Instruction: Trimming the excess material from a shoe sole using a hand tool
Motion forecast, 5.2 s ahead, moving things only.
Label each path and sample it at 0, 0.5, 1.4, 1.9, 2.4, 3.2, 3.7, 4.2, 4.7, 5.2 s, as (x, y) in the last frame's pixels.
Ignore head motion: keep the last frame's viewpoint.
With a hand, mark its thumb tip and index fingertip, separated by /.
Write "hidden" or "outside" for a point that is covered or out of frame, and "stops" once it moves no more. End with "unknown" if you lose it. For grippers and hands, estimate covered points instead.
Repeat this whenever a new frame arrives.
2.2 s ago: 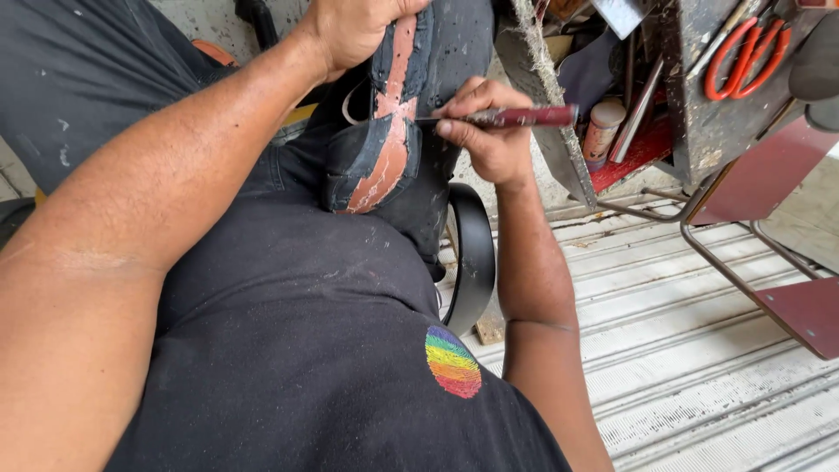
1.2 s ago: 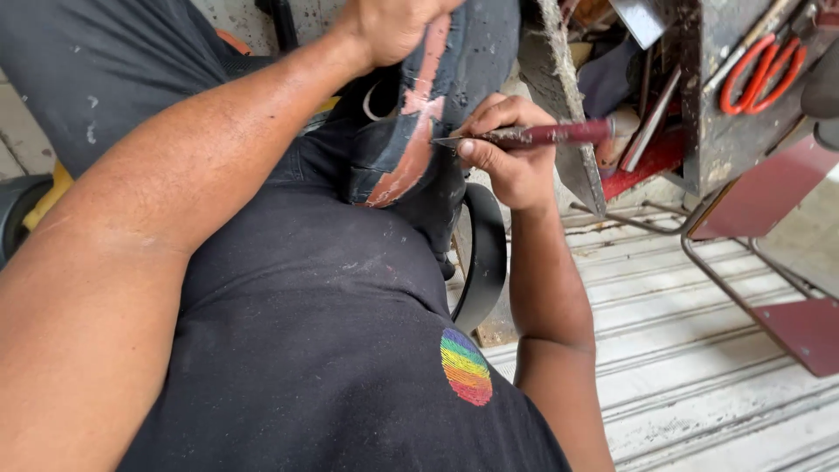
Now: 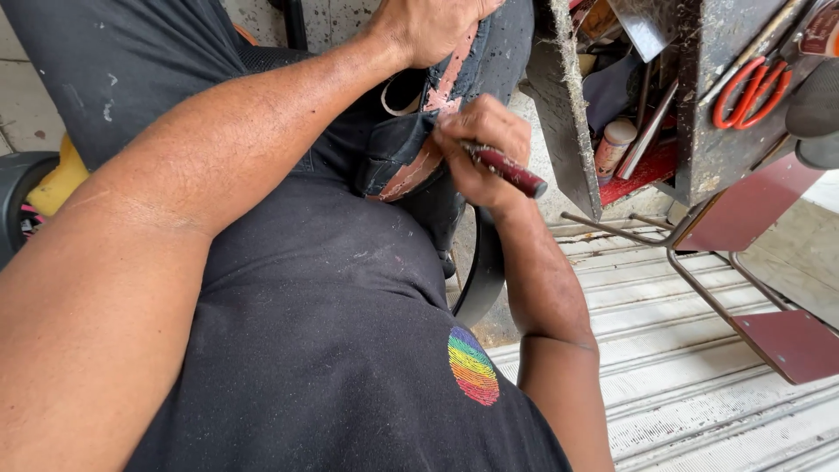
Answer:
black shoe with pink sole: (431, 102) (433, 99) (439, 90) (437, 79) (455, 105) (437, 83) (419, 105) (419, 95) (424, 75) (427, 76)
knife with dark red handle: (493, 160) (492, 154) (507, 157) (516, 123) (546, 155) (555, 168) (504, 142) (497, 129) (511, 119) (507, 129)
left hand: outside/(446, 44) outside/(456, 11) outside (410, 62)/(399, 53) (442, 107)/(415, 111) (416, 104)/(428, 87) (399, 137)/(428, 99) (396, 124)/(423, 91) (399, 132)/(428, 87) (389, 119)/(424, 83)
right hand: (435, 130)/(441, 135) (443, 121)/(440, 137) (447, 126)/(445, 142) (457, 98)/(465, 105) (485, 128)/(489, 120) (491, 139)/(495, 145) (443, 139)/(457, 129) (441, 121)/(452, 116) (446, 113)/(452, 118) (440, 112)/(454, 112)

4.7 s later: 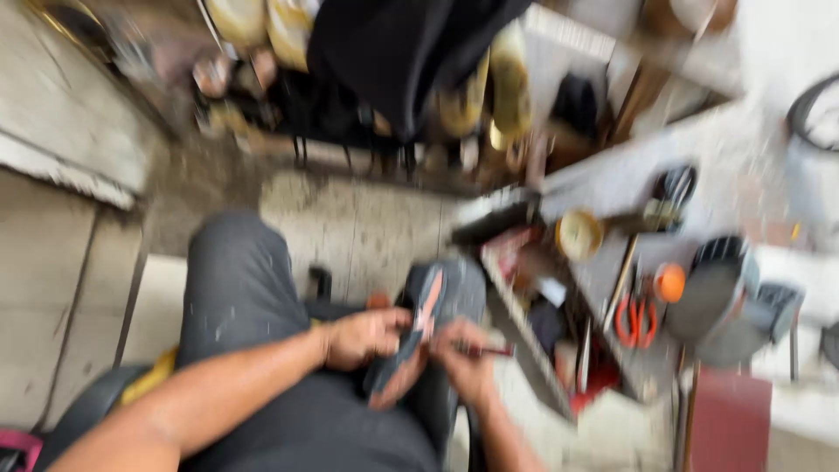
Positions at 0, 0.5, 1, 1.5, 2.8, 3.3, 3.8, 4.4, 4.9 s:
black shoe with pink sole: (417, 325) (419, 326) (416, 336) (416, 335) (414, 334) (414, 339) (419, 340) (417, 343) (413, 347)
knife with dark red handle: (475, 349) (472, 354) (468, 366) (461, 383) (462, 345) (468, 339) (471, 371) (461, 390) (461, 394)
left hand: (401, 361)/(419, 333) (394, 352)/(416, 331) (388, 363)/(414, 341) (387, 362)/(414, 341) (392, 365)/(414, 341) (391, 369)/(414, 346) (392, 367)/(418, 346) (389, 367)/(417, 347) (385, 370)/(413, 351)
right hand: (432, 347)/(436, 350) (428, 345)/(437, 344) (425, 354)/(432, 361) (419, 353)/(427, 368) (423, 328)/(428, 331) (423, 336)/(432, 336) (421, 365)/(429, 374) (421, 359)/(432, 371) (417, 371)/(427, 375)

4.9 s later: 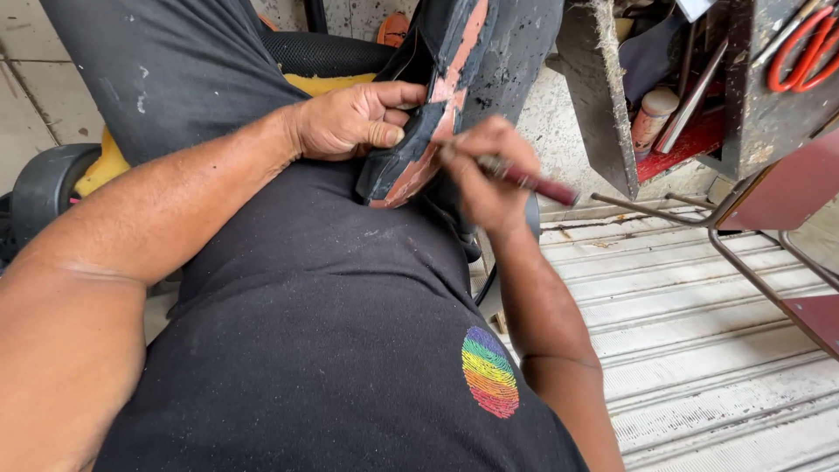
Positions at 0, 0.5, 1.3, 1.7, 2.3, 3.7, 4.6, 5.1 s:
black shoe with pink sole: (440, 94) (437, 83) (371, 62) (363, 64) (368, 58) (366, 62) (370, 58) (375, 56)
knife with dark red handle: (511, 173) (500, 162) (439, 116) (446, 121) (446, 125) (427, 153) (428, 142) (421, 145)
left hand: (398, 136)/(441, 98) (394, 130)/(438, 93) (343, 127)/(383, 82) (338, 130)/(379, 79) (341, 128)/(381, 80) (337, 123)/(378, 81) (337, 115)/(375, 72) (341, 113)/(383, 74)
right hand: (446, 140)/(460, 146) (426, 158)/(440, 159) (378, 125)/(391, 119) (381, 120)/(396, 116) (379, 130)/(392, 128) (360, 144)/(371, 145) (366, 139)/(380, 141) (358, 147)/(372, 147)

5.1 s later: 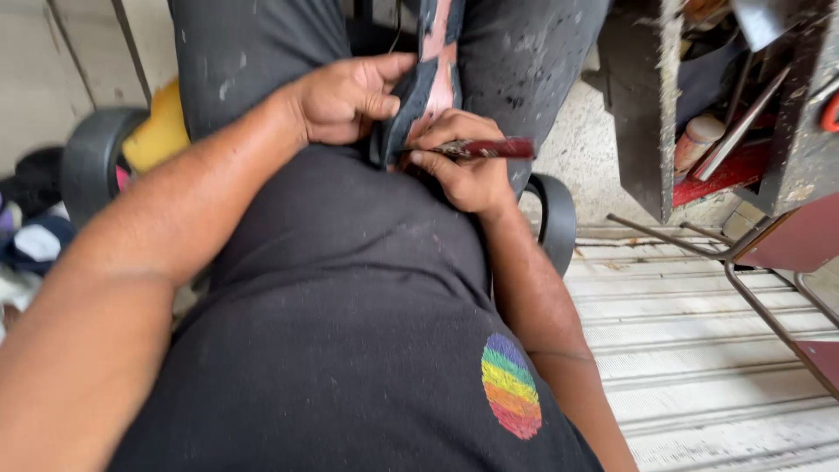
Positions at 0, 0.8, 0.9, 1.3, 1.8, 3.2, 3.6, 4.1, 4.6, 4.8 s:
black shoe with pink sole: (433, 58) (431, 50) (449, 43) (496, 82) (483, 88) outside outside outside outside outside
knife with dark red handle: (472, 149) (512, 141) (597, 128) (511, 214) (490, 203) (666, 69) (699, 37) (663, 64) (628, 74) (644, 76)
left hand: (394, 111)/(436, 76) (403, 104)/(443, 67) (420, 86)/(458, 54) (469, 86)/(468, 112) (457, 94)/(457, 113) (531, 46)/(502, 25) (507, 34)/(473, 20) (515, 13)/(468, 10) (497, 52)/(479, 44) (505, 39)/(474, 9)
right hand: (409, 145)/(423, 147) (443, 148)/(454, 149) (520, 123)/(535, 116) (434, 187)/(446, 190) (412, 188)/(423, 195) (588, 39)/(615, 35) (611, 4)/(631, 16) (591, 13)/(610, 18) (606, 2)/(610, 28) (603, 13)/(611, 31)

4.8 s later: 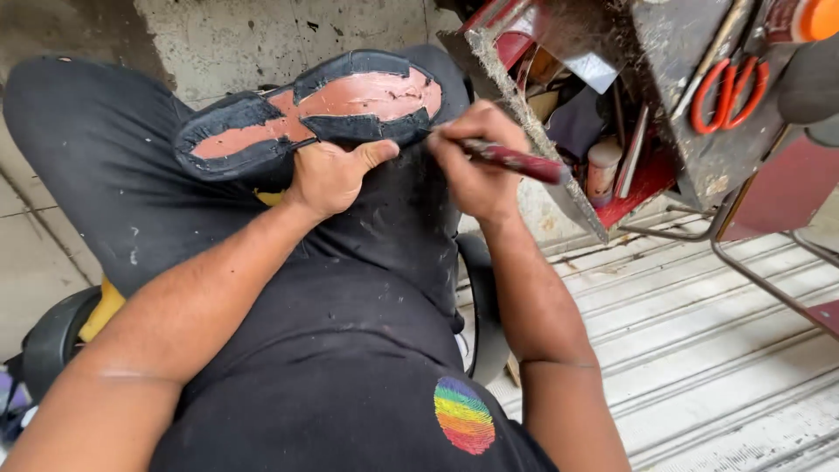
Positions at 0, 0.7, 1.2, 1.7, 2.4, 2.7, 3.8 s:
black shoe with pink sole: (299, 114) (298, 99) (297, 87) (295, 98) (296, 95) (290, 85) (379, 57)
knife with dark red handle: (501, 155) (525, 131) (534, 131) (514, 150) (525, 130) (532, 112) (504, 112)
left hand: (391, 138)/(363, 116) (389, 126)/(324, 157) (385, 124)/(322, 157) (386, 122)/(339, 140) (387, 126)/(347, 134) (377, 123)/(336, 134) (384, 26)/(358, 14)
right hand: (448, 114)/(458, 127) (456, 108)/(470, 111) (462, 100)/(473, 121) (460, 101)/(469, 113) (472, 89)/(477, 111) (479, 91)/(481, 113) (438, 115)/(460, 107)

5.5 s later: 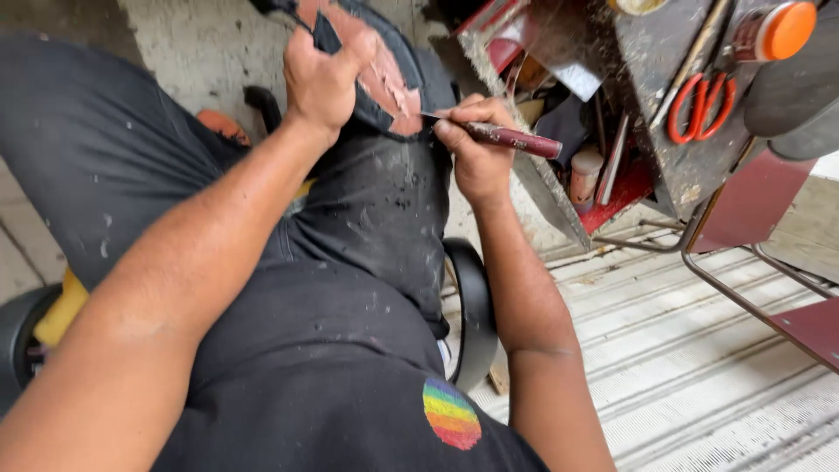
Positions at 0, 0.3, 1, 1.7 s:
black shoe with pink sole: (357, 47) (378, 74) (384, 72) (389, 69)
knife with dark red handle: (496, 134) (493, 145) (505, 145) (516, 104)
left hand: (371, 24)/(356, 26) (360, 63)/(335, 51) unknown
right hand: (440, 123)/(459, 119) (429, 131)/(446, 129) (447, 117)/(459, 123) (453, 91)/(474, 89)

